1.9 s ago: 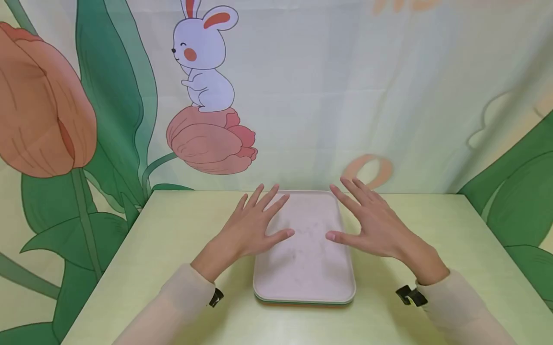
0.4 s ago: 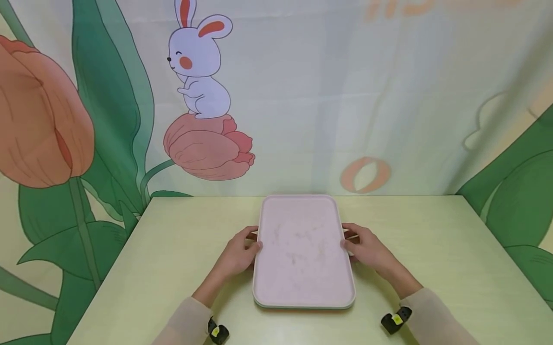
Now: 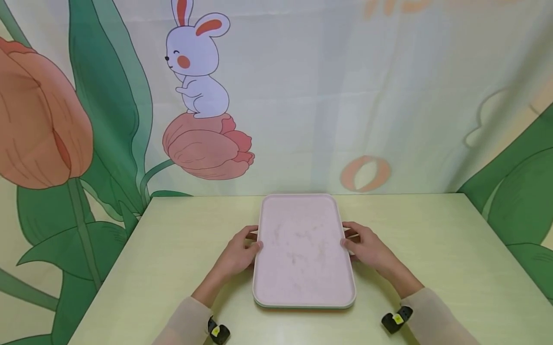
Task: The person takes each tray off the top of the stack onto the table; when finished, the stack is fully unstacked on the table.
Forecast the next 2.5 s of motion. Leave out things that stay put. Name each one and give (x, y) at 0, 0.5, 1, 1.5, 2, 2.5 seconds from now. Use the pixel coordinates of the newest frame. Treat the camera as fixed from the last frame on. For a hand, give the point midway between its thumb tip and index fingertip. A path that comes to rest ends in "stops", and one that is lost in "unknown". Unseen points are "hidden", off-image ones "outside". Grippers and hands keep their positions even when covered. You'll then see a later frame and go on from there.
pale pink tray: (302, 248) (303, 249) (307, 245) (309, 245) (315, 241) (316, 243)
right hand: (335, 228) (335, 228) (339, 224) (341, 231) (345, 224) (347, 225)

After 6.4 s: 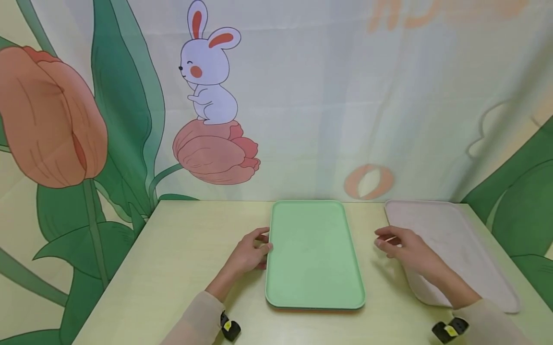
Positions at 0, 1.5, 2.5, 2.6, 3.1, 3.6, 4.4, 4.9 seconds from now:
light green tray: (313, 252) (312, 252) (346, 249) (349, 249) (358, 248) stops
orange tray: hidden hidden (349, 307) (353, 306) (364, 306) (367, 307) stops
left hand: (272, 231) (273, 232) (299, 228) (302, 227) (311, 228) (314, 228) stops
right hand: (367, 232) (343, 239) (374, 236) (377, 236) (385, 235) (387, 236) unknown

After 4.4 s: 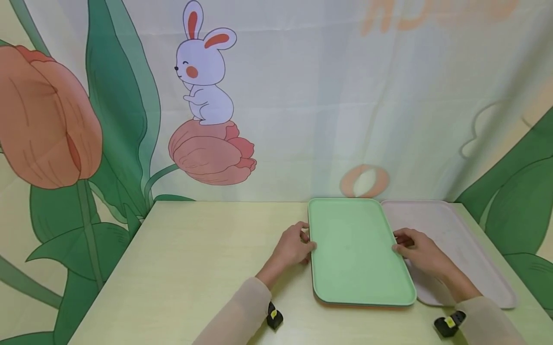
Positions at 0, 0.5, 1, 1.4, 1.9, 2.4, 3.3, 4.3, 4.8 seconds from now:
light green tray: (356, 249) (356, 249) (354, 247) (350, 247) (326, 245) (289, 248) (268, 248) stops
left hand: (310, 230) (311, 231) (308, 227) (308, 225) (286, 224) (253, 228) (235, 231) (242, 230) (290, 233)

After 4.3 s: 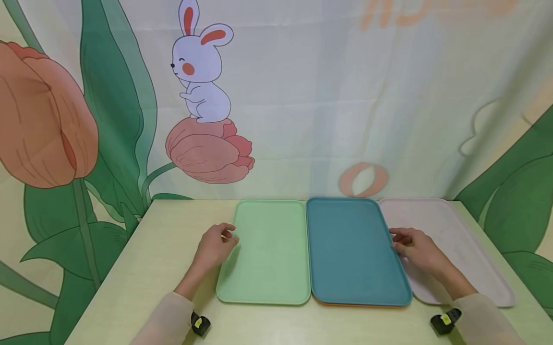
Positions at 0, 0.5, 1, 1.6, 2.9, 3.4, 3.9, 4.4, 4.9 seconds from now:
teal blue tray: (354, 249) (354, 249) (354, 249) (354, 249) (336, 243) (290, 241) (241, 243) (196, 247) (182, 246)
left hand: (240, 229) (288, 232) (308, 231) (310, 238) (294, 226) (251, 227) (203, 234) (164, 238) (153, 234)

